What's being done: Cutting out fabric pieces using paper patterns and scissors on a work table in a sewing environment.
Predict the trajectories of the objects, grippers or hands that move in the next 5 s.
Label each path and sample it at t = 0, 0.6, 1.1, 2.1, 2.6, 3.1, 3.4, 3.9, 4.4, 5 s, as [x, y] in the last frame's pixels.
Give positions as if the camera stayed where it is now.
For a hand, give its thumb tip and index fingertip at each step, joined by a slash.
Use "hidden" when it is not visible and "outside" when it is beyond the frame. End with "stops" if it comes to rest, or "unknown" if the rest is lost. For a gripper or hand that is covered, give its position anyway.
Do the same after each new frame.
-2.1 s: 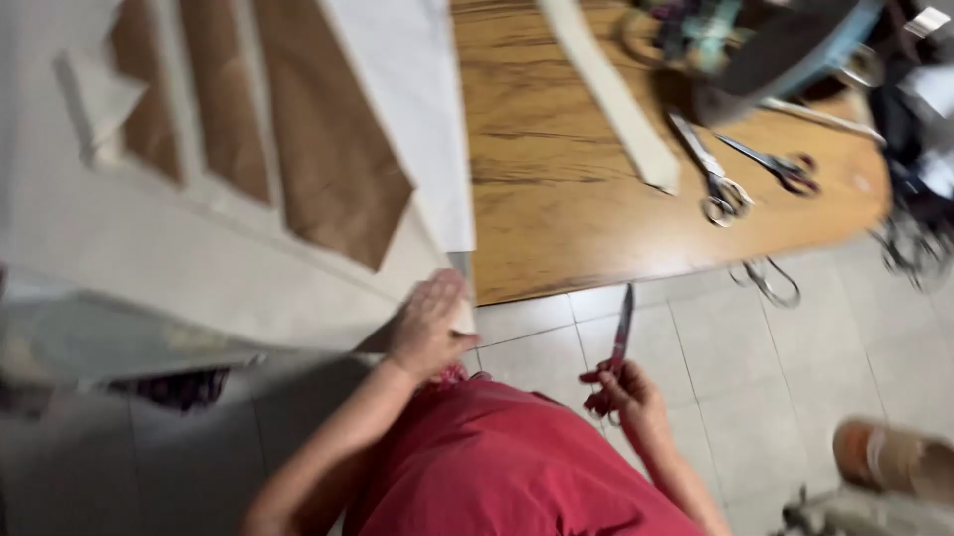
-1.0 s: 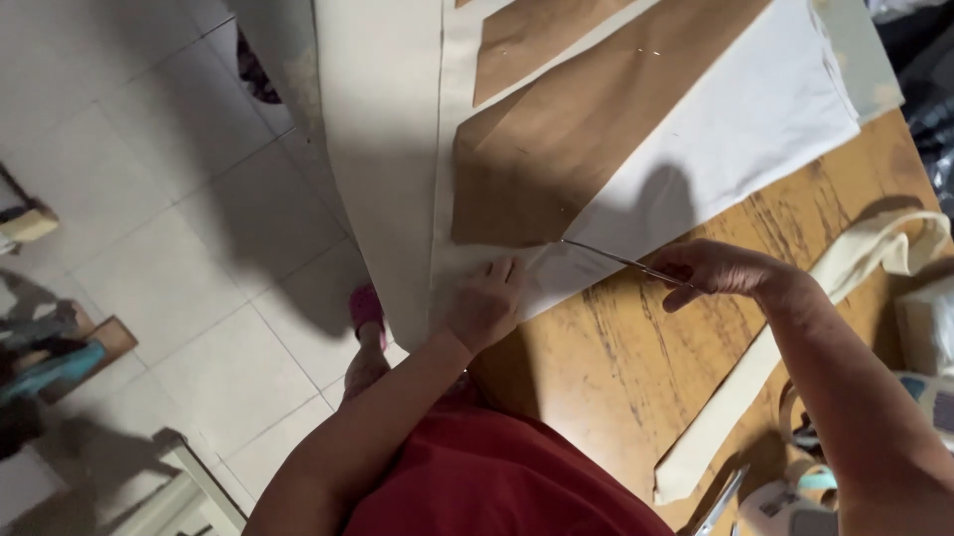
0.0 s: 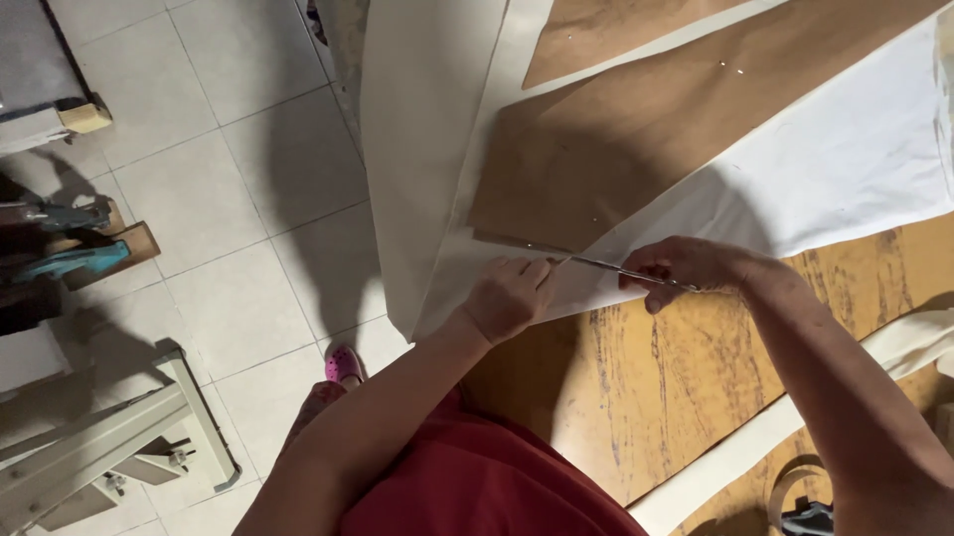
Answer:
steel tailor's scissors: [623, 271] [618, 269] [637, 337] [303, 179] [363, 77] [346, 105] [321, 199] [334, 392] [460, 366] [672, 253]
cream fabric with pinned brown paper patterns: [537, 112] [527, 111] [526, 105] outside outside outside outside outside outside [500, 43]
left hand: [543, 271]/[540, 287] [547, 274]/[539, 288] [504, 315]/[499, 311] outside outside outside outside [367, 305]/[374, 306] [328, 298]/[361, 256] [250, 362]/[272, 286]
right hand: [644, 315]/[624, 280] [653, 316]/[635, 280] [669, 389]/[656, 376] [247, 191]/[272, 202] [300, 68]/[317, 97] [292, 70]/[301, 92] [288, 159]/[283, 177] [286, 368]/[297, 394] [416, 348]/[431, 369] [618, 238]/[608, 273]

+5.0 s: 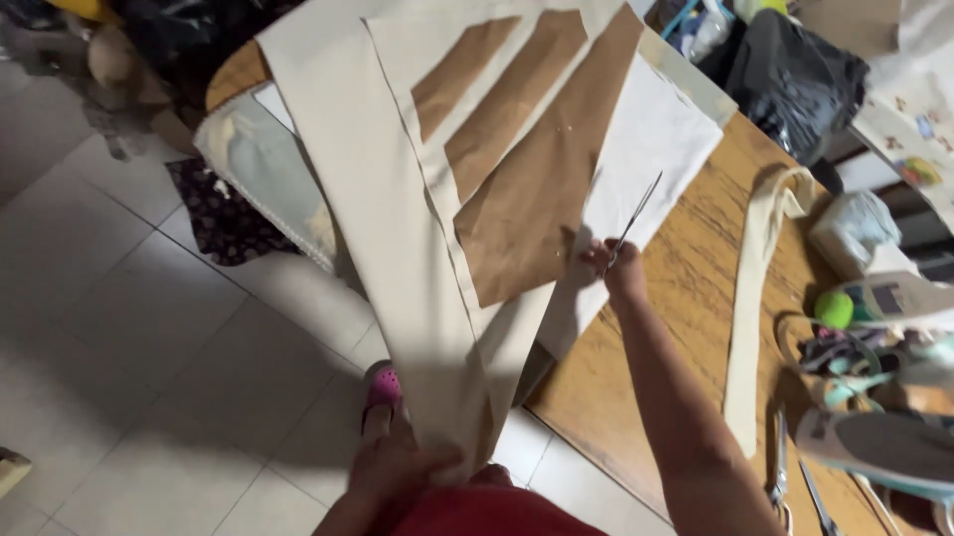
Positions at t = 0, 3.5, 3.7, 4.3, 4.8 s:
steel tailor's scissors: [629, 226] [772, 348] [689, 344] [665, 372] [727, 378]
cream fabric with pinned brown paper patterns: [455, 171] [539, 81] [533, 122] [505, 155] [528, 166]
left hand: [458, 456]/[413, 411] outside [241, 52]/[226, 53] [159, 73]/[178, 89] [421, 295]/[420, 287]
right hand: [591, 239]/[602, 263] [740, 304]/[763, 320] [635, 319]/[646, 336] [636, 345]/[647, 363] [670, 372]/[691, 386]

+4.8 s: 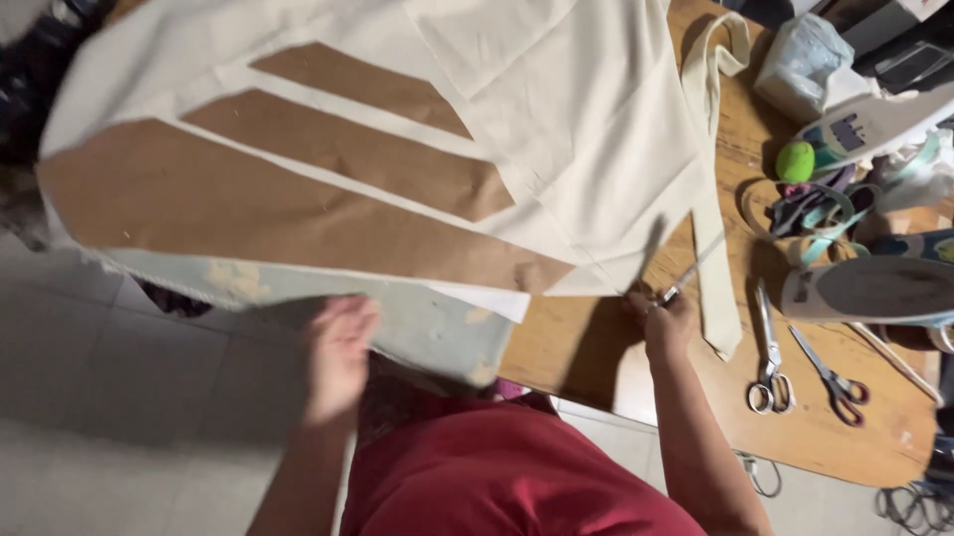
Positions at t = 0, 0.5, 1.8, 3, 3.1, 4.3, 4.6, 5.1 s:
steel tailor's scissors: [683, 278] [621, 355] [631, 315] [552, 325] [550, 320] [544, 306] stops
cream fabric with pinned brown paper patterns: [410, 127] [403, 144] [383, 129] [402, 123] [401, 118] [419, 91] stops
left hand: [343, 309]/[339, 301] [450, 298]/[447, 289] [115, 234]/[114, 250] [548, 286]/[556, 294] [547, 281]/[558, 292] [540, 286]/[568, 254] [539, 291]/[566, 253] [542, 287]/[573, 266]
right hand: [626, 291]/[650, 298] [591, 360]/[596, 370] [597, 298]/[601, 314] [519, 333]/[512, 352] [518, 325]/[509, 348] [515, 301]/[505, 328] stops

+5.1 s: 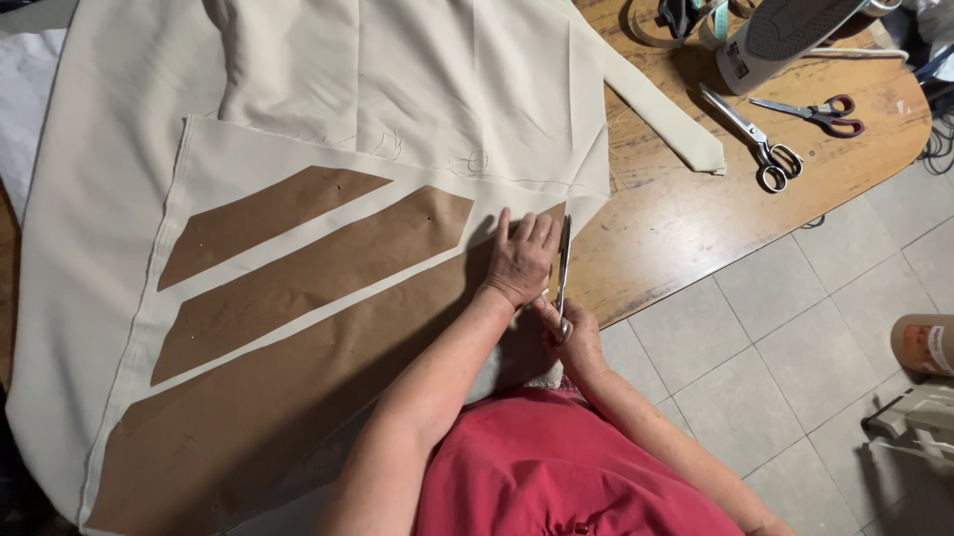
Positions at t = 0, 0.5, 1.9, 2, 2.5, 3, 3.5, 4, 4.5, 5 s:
steel tailor's scissors: [563, 277] [563, 267] [563, 254] [563, 253] [565, 250] [565, 241] [568, 233] [572, 232] [613, 258] [661, 224]
cream fabric with pinned brown paper patterns: [310, 201] [310, 201] [310, 201] [310, 201] [310, 201] [310, 201] [310, 201] [310, 201] [316, 217] [364, 225]
left hand: [544, 256]/[555, 222] [555, 237]/[551, 242] [551, 241]/[556, 239] [552, 242]/[557, 238] [549, 239]/[558, 237] [551, 241]/[560, 234] [547, 242]/[559, 236] [545, 244]/[558, 235] [561, 248]/[558, 242] [557, 275]/[547, 269]
right hand: [535, 297]/[547, 320] [529, 293]/[541, 315] [533, 277]/[546, 299] [531, 273]/[544, 295] [537, 268]/[548, 295] [539, 256]/[546, 284] [541, 245]/[546, 272] [545, 251]/[553, 276] [614, 298]/[619, 298] [697, 258]/[690, 243]

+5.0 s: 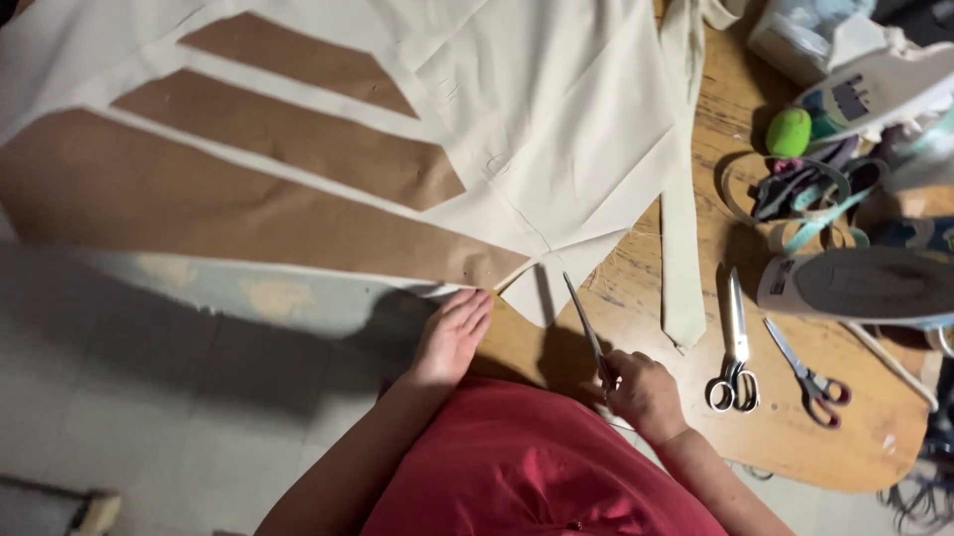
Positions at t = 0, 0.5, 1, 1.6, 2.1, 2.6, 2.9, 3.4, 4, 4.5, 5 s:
steel tailor's scissors: [593, 339] [589, 403] [636, 346] [615, 312] [596, 283] [588, 271] [587, 268] [590, 272] [571, 270] [576, 268] [566, 266]
cream fabric with pinned brown paper patterns: [365, 127] [412, 153] [417, 147] [427, 152] stops
left hand: [475, 302]/[477, 291] [509, 271]/[512, 265] [525, 262]/[530, 258] [536, 254]/[535, 256] [538, 254]/[536, 254] [539, 257]/[537, 256] [539, 257]/[538, 257] [539, 256]/[541, 258] [539, 255]/[545, 261] stops
right hand: [593, 390]/[601, 375] [674, 476]/[631, 431] [658, 408]/[629, 367] [629, 349]/[629, 344] [607, 320]/[604, 304] [609, 311]/[605, 290] [606, 307]/[608, 292] [612, 312]/[615, 300] [588, 312]/[600, 295] [599, 310]/[604, 294] [583, 307]/[595, 294]

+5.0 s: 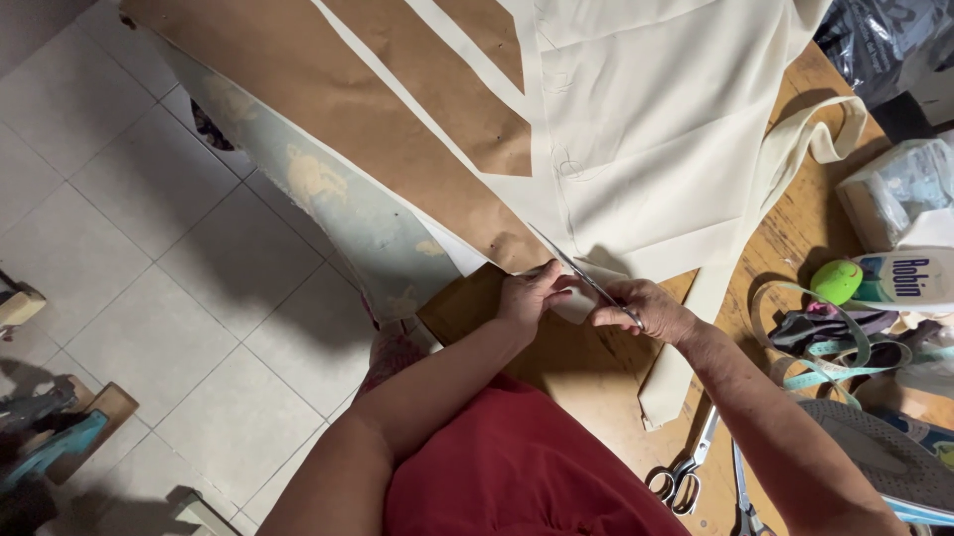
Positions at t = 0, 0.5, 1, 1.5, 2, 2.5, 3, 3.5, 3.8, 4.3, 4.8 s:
steel tailor's scissors: [586, 277] [579, 270] [578, 270] [567, 258] [562, 252] [561, 251] [551, 240] [546, 236] [545, 236] [539, 230] [538, 229]
left hand: [561, 258]/[562, 274] [561, 259]/[564, 272] [560, 260]/[561, 271] [565, 263]/[562, 273] [563, 261]/[564, 275] [561, 262]/[564, 274] [561, 269]/[561, 273] [564, 268]/[562, 275] [564, 263]/[562, 270] [564, 264]/[562, 271] [531, 266]/[527, 281]
right hand: [583, 320]/[598, 316] [560, 310]/[575, 300] [567, 313]/[583, 307] [561, 298]/[573, 292] [559, 290]/[573, 283] [560, 290]/[572, 282] [548, 276]/[561, 271] [541, 270]/[554, 263] [540, 271]/[554, 267] [537, 263]/[545, 253] [540, 267]/[555, 263]

